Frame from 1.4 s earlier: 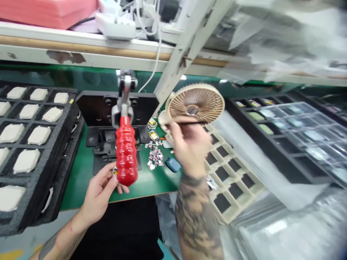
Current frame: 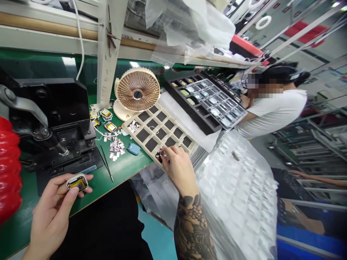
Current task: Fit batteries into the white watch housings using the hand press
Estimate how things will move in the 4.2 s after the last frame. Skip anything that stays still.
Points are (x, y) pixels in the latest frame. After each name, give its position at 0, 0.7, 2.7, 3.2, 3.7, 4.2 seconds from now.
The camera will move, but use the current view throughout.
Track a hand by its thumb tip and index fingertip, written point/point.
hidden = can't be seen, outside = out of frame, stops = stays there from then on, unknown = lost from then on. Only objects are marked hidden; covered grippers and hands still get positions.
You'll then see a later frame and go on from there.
white watch housing with battery: (77, 183) (81, 184) (66, 194) (70, 186) (74, 179) (78, 178)
white watch cover: (235, 155) (235, 155) (235, 155) (251, 159) (256, 181) (84, 176)
left hand: (78, 185)/(75, 178) (81, 187)/(78, 180) (76, 193)/(73, 189) unknown
right hand: (163, 155)/(161, 153) (165, 151)/(163, 152) (91, 215)/(90, 193) (249, 164)/(247, 159) (255, 181)/(256, 171) (87, 182)/(78, 174)

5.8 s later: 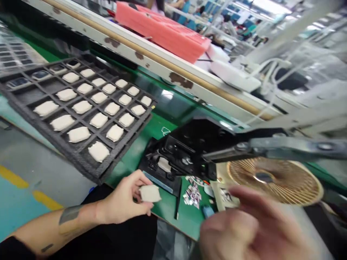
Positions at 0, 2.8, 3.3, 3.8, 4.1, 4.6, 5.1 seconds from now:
black tweezers: (178, 202) (216, 215) (220, 242) (210, 230) (210, 218) (213, 224) (236, 249)
white watch housing with battery: hidden hidden (179, 201) (173, 197) (175, 202) (170, 193) (166, 186)
right hand: (167, 179)/(166, 164) (203, 231)/(206, 218) (203, 230)/(204, 224) (188, 212)/(193, 209) (191, 209)/(191, 205) (197, 215)/(200, 210) (225, 249)/(219, 248)

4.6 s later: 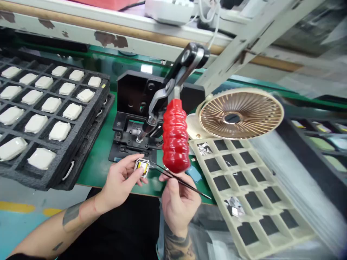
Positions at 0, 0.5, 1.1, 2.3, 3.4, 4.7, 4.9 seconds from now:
black tweezers: (182, 181) (193, 198) (192, 171) (157, 169) stops
white watch housing with battery: (142, 168) (137, 162) (142, 173) (145, 175) (149, 176) hidden hidden
left hand: (144, 168)/(145, 156) (137, 159)/(138, 153) (142, 170)/(142, 159) (147, 176)/(146, 172) (149, 180)/(151, 176) unknown
right hand: (170, 178)/(172, 173) (192, 201)/(186, 203) (188, 167)/(186, 158) (234, 206)/(239, 199) (163, 179)/(161, 180) (178, 235)/(192, 220) outside

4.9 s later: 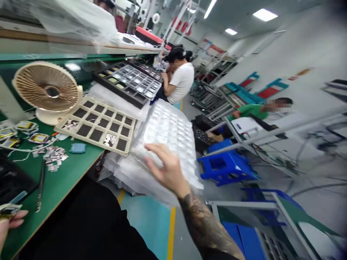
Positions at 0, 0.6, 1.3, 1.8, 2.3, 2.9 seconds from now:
white watch housing with battery: hidden hidden (0, 206) (0, 205) outside outside
white watch cover: hidden (181, 144) (21, 197) outside outside outside
right hand: (147, 160)/(143, 149) (183, 147)/(180, 144) (40, 194)/(22, 195) (21, 196)/(6, 184) outside unknown

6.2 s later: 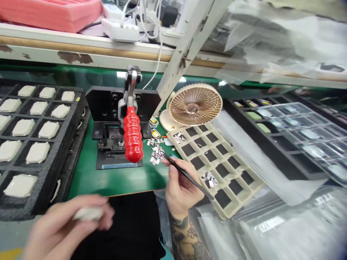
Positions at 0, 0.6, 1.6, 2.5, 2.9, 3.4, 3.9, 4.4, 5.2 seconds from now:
black tweezers: (187, 176) (156, 178) (161, 171) (163, 166) (148, 164) stops
white watch housing with battery: hidden (127, 169) (123, 167) (128, 172) (125, 174) (129, 174) (131, 175) (131, 176) (136, 184)
right hand: (171, 168)/(175, 163) (141, 174)/(141, 171) (145, 169)/(147, 166) (157, 153)/(150, 146) (181, 170)/(174, 160) (212, 180)/(209, 177) (210, 181)/(208, 178) (214, 182)/(210, 180) (149, 174)/(147, 177)

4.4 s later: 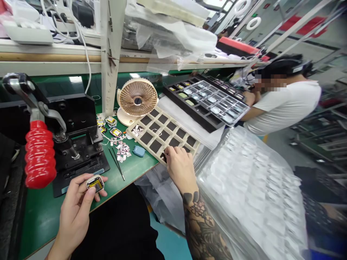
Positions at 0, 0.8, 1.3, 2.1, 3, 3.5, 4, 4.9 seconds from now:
white watch housing with battery: (95, 183) (104, 188) (103, 191) (95, 192) (94, 188) hidden hidden (96, 179)
white watch cover: hidden hidden hidden hidden hidden (279, 197) (285, 201) (95, 177)
left hand: (94, 183)/(92, 177) (109, 189)/(113, 187) (110, 191)/(105, 201) (102, 188)/(94, 203) (99, 192)/(94, 182) unknown
right hand: (170, 154)/(167, 154) (111, 173)/(110, 177) (105, 180)/(105, 185) (97, 200)/(93, 186) (230, 214)/(238, 203) (280, 207)/(275, 195) (294, 201)/(281, 193) (106, 179)/(98, 170)

